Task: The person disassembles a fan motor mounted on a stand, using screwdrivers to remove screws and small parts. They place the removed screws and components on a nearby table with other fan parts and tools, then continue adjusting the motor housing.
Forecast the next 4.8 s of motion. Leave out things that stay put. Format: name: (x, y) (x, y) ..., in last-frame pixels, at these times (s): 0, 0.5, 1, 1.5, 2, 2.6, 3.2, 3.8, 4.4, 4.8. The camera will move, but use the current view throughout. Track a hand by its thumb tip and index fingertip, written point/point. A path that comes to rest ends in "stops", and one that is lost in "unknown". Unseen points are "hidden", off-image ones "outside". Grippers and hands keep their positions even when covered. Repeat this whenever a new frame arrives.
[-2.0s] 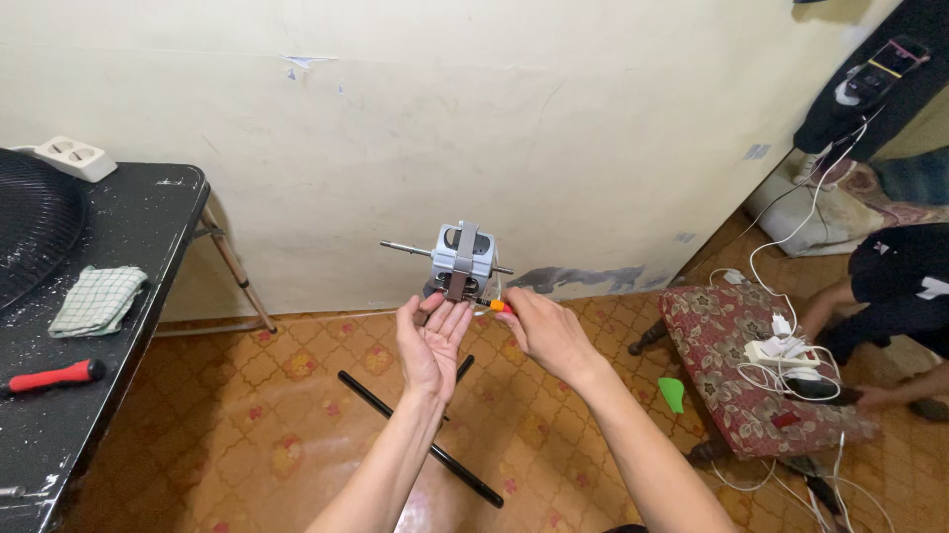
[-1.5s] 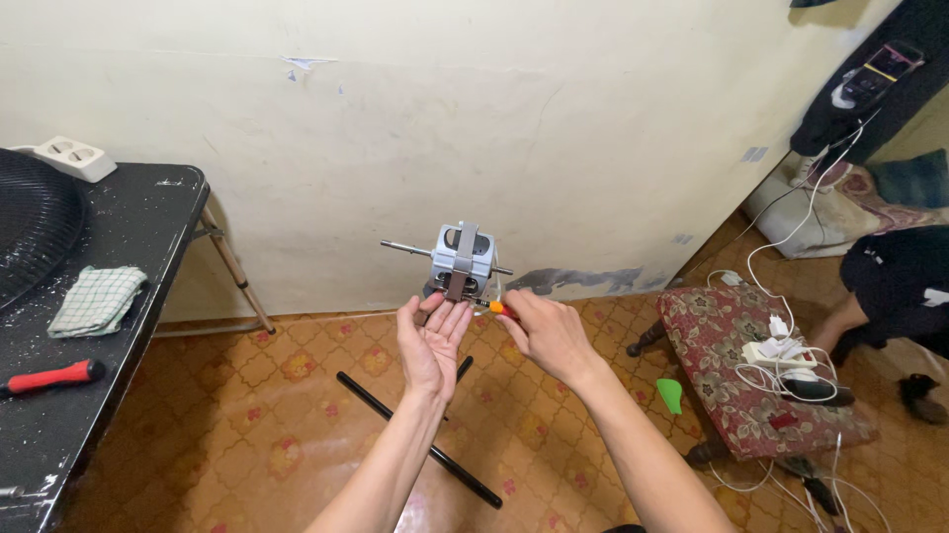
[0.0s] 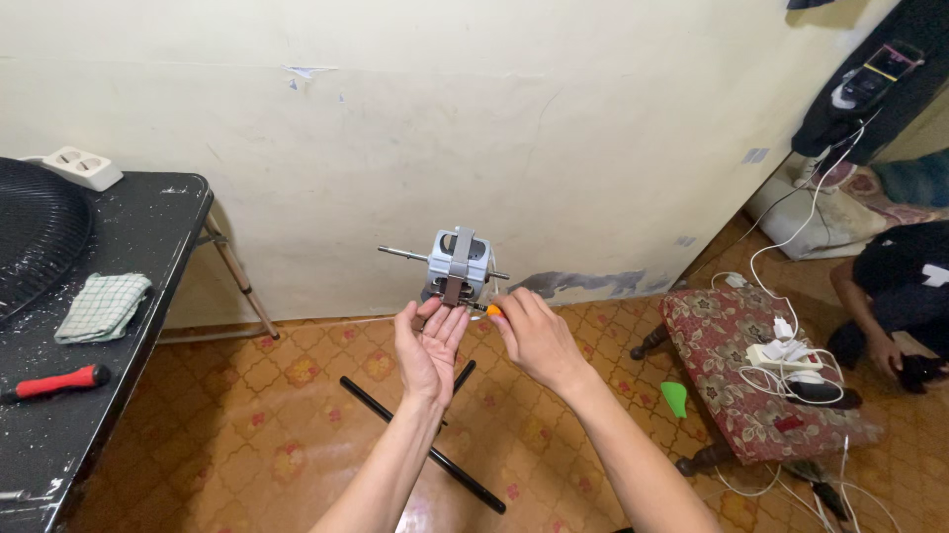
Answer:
left hand: (408, 307)/(435, 304) (431, 304)/(437, 303) stops
right hand: (493, 318)/(497, 302) (486, 324)/(493, 305) (483, 323)/(487, 304) (484, 325)/(484, 306) (489, 322)/(487, 304) (489, 318)/(488, 304) (484, 321)/(487, 303) (491, 315)/(485, 297) (479, 317)/(485, 307) (474, 316)/(477, 304)

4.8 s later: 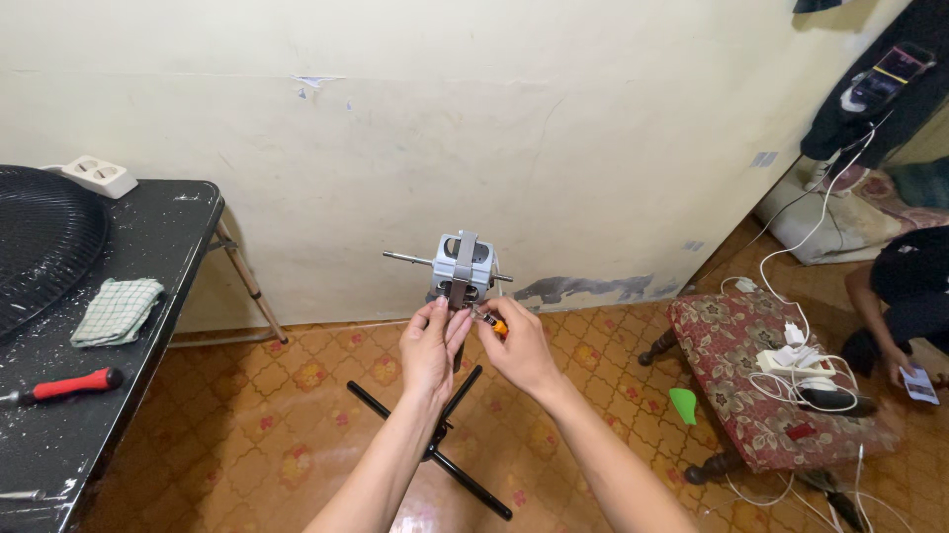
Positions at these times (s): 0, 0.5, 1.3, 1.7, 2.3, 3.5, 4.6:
orange and red screwdriver: (498, 326) (502, 324) (496, 323) (510, 326) (503, 322) (423, 358) (408, 358)
silver fan motor: (464, 266) (465, 264) (463, 264) (463, 263) (463, 265) (451, 283) (451, 283)
small silver screw: hidden hidden hidden hidden hidden (401, 343) (374, 384)
left hand: (437, 303)/(444, 306) (439, 299)/(446, 301) (440, 302)/(448, 303) (441, 300)/(449, 301) (430, 307)/(445, 298) (342, 313)/(411, 299) (320, 329)/(396, 306)
right hand: (481, 320)/(485, 308) (475, 310)/(473, 318) (474, 303)/(476, 310) (496, 304)/(494, 308) (484, 304)/(482, 307) (399, 363)/(401, 350) (384, 369)/(385, 350)

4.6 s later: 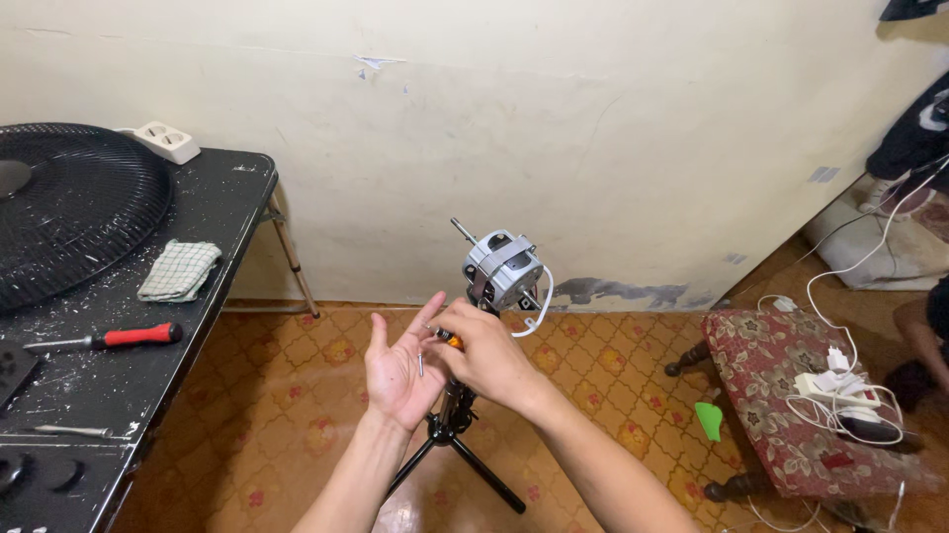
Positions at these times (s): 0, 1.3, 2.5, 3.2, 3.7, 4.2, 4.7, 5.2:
orange and red screwdriver: (454, 342) (545, 386) (362, 358) (124, 350) (128, 373) (117, 388) (117, 382) (125, 377)
small silver screw: (420, 364) (473, 353) (293, 387) outside outside outside outside outside
small silver nut: hidden (461, 354) (281, 393) outside outside outside outside outside
left hand: (371, 306)/(447, 290) (392, 288)/(507, 260) (189, 342)/(302, 283) outside outside outside outside outside
right hand: (430, 350)/(432, 332) (503, 380)/(512, 381) (336, 365)/(331, 354) (128, 356)/(134, 340) (132, 379)/(133, 366) (142, 385)/(143, 356) (139, 376)/(149, 367) (138, 390)/(142, 368)

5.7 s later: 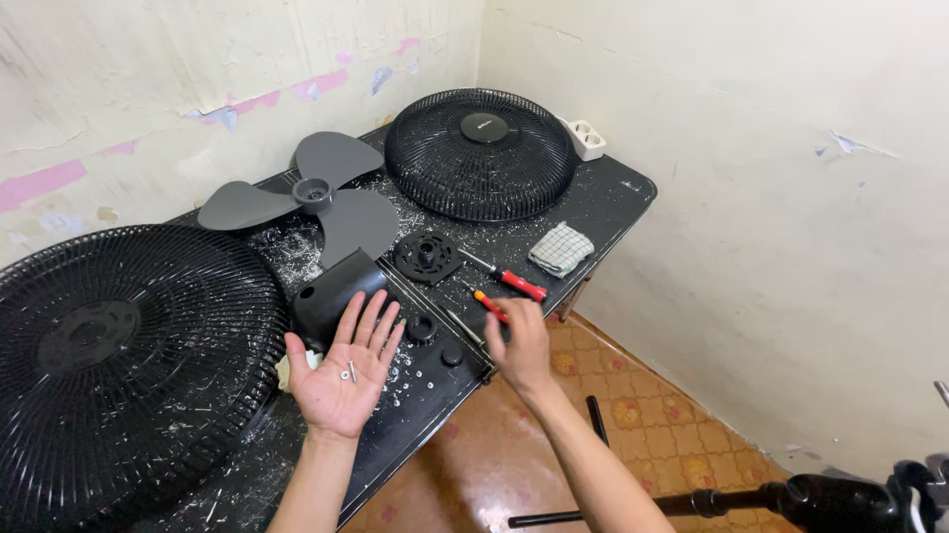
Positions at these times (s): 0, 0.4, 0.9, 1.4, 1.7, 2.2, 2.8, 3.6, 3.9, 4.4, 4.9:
small silver screw: (353, 370) (353, 371) (359, 373) (423, 383) (410, 398) (375, 409) (367, 413) hidden hidden (349, 467) (361, 452)
small silver nut: (344, 375) (345, 374) (349, 378) (321, 397) (269, 434) (283, 462) (285, 461) (284, 464) hidden hidden hidden
left hand: (283, 329)/(364, 292) (283, 333)/(357, 290) (287, 336)/(362, 293) (248, 361)/(315, 305) (183, 415)/(249, 343) (208, 431)/(275, 375) (210, 432)/(277, 373) (214, 429)/(280, 374) (230, 421)/(298, 368) (309, 390)/(328, 380) (320, 404)/(327, 390)
right hand: (489, 314)/(496, 300) (366, 393)/(353, 350) (371, 393)/(364, 362) (429, 399)/(429, 374) (416, 418)/(414, 390) (383, 425)/(377, 400) (379, 426)/(367, 404) (355, 436)/(342, 405) (314, 467)/(301, 456) (334, 412)/(333, 398) (366, 439)/(349, 421)

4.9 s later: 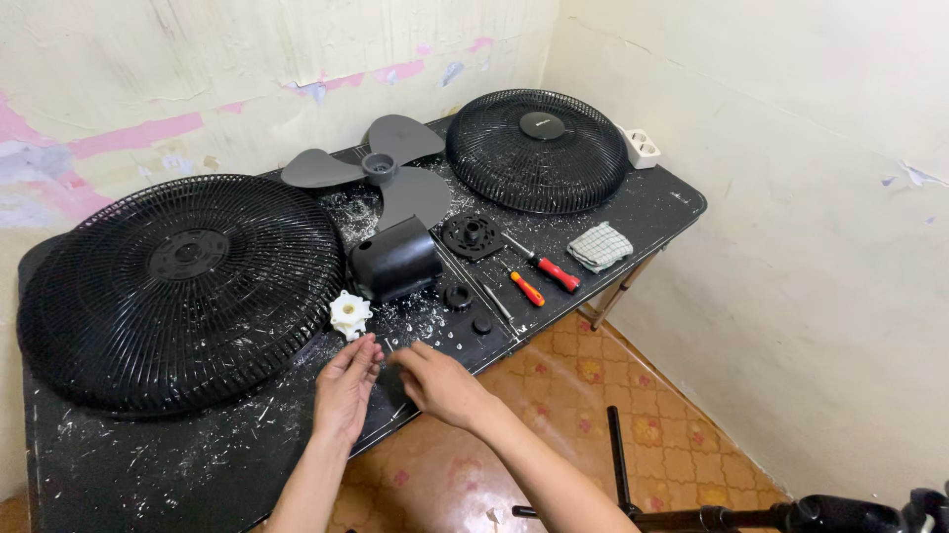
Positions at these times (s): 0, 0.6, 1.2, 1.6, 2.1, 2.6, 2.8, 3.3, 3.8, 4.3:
orange and red screwdriver: (523, 286) (523, 286) (523, 286) (523, 286) (523, 286) (523, 286) (523, 286) (523, 286) (515, 292) (559, 289)
small silver screw: (400, 390) (410, 382) (412, 368) (406, 362) (404, 361) (405, 361) (405, 361) hidden hidden hidden
left hand: (366, 348)/(372, 337) (386, 372)/(384, 363) (393, 376)/(390, 363) (394, 369)/(394, 363) (395, 372)/(393, 361) (391, 371)/(389, 361) (402, 354)/(397, 349) (537, 334)/(537, 325) (500, 295)/(521, 280) (531, 283)/(560, 277)
right hand: (404, 382)/(392, 362) (414, 391)/(421, 385) (413, 376)/(421, 374) (407, 371)/(416, 371) (406, 372)/(414, 371) (426, 387)/(430, 383) (477, 391)/(478, 382) (684, 431)/(694, 415) outside outside

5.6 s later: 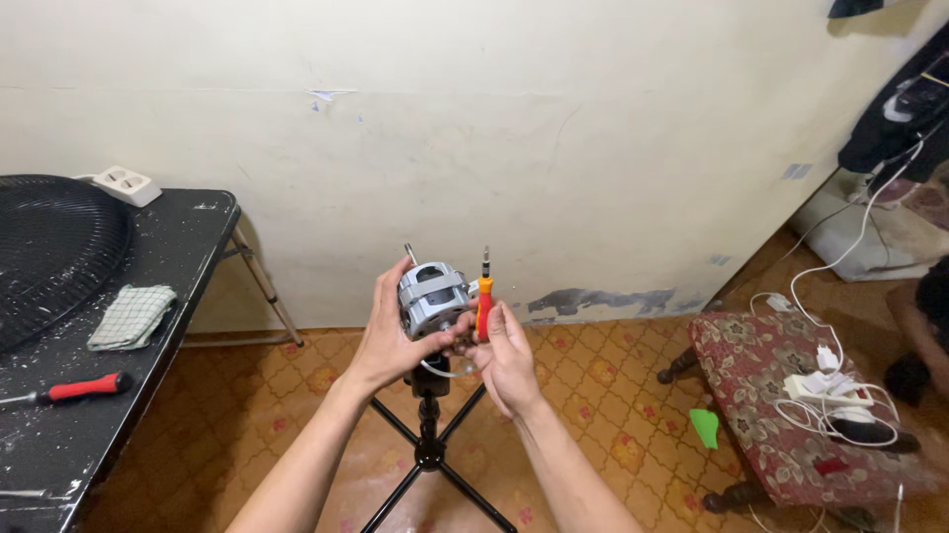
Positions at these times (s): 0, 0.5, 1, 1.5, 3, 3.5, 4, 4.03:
orange and red screwdriver: (485, 301) (464, 251) (447, 253) (449, 316) (474, 339) (447, 360) (463, 303) (460, 301)
silver fan motor: (433, 298) (423, 287) (388, 272) (402, 258) (431, 291) (407, 260) (401, 274) (401, 274)
left hand: (454, 339)/(407, 259) (414, 301)/(410, 268) (358, 270)/(388, 251) (414, 276)/(377, 258) (447, 313)/(449, 268) (423, 277)/(404, 218) (399, 338)/(391, 298) (411, 346)/(395, 305)
right hand: (504, 309)/(474, 304) (457, 260)/(450, 254) (446, 261)/(446, 270) (456, 329)/(452, 326) (489, 335)/(464, 344) (451, 356)/(442, 363) (465, 307)/(458, 282) (462, 306)/(454, 285)

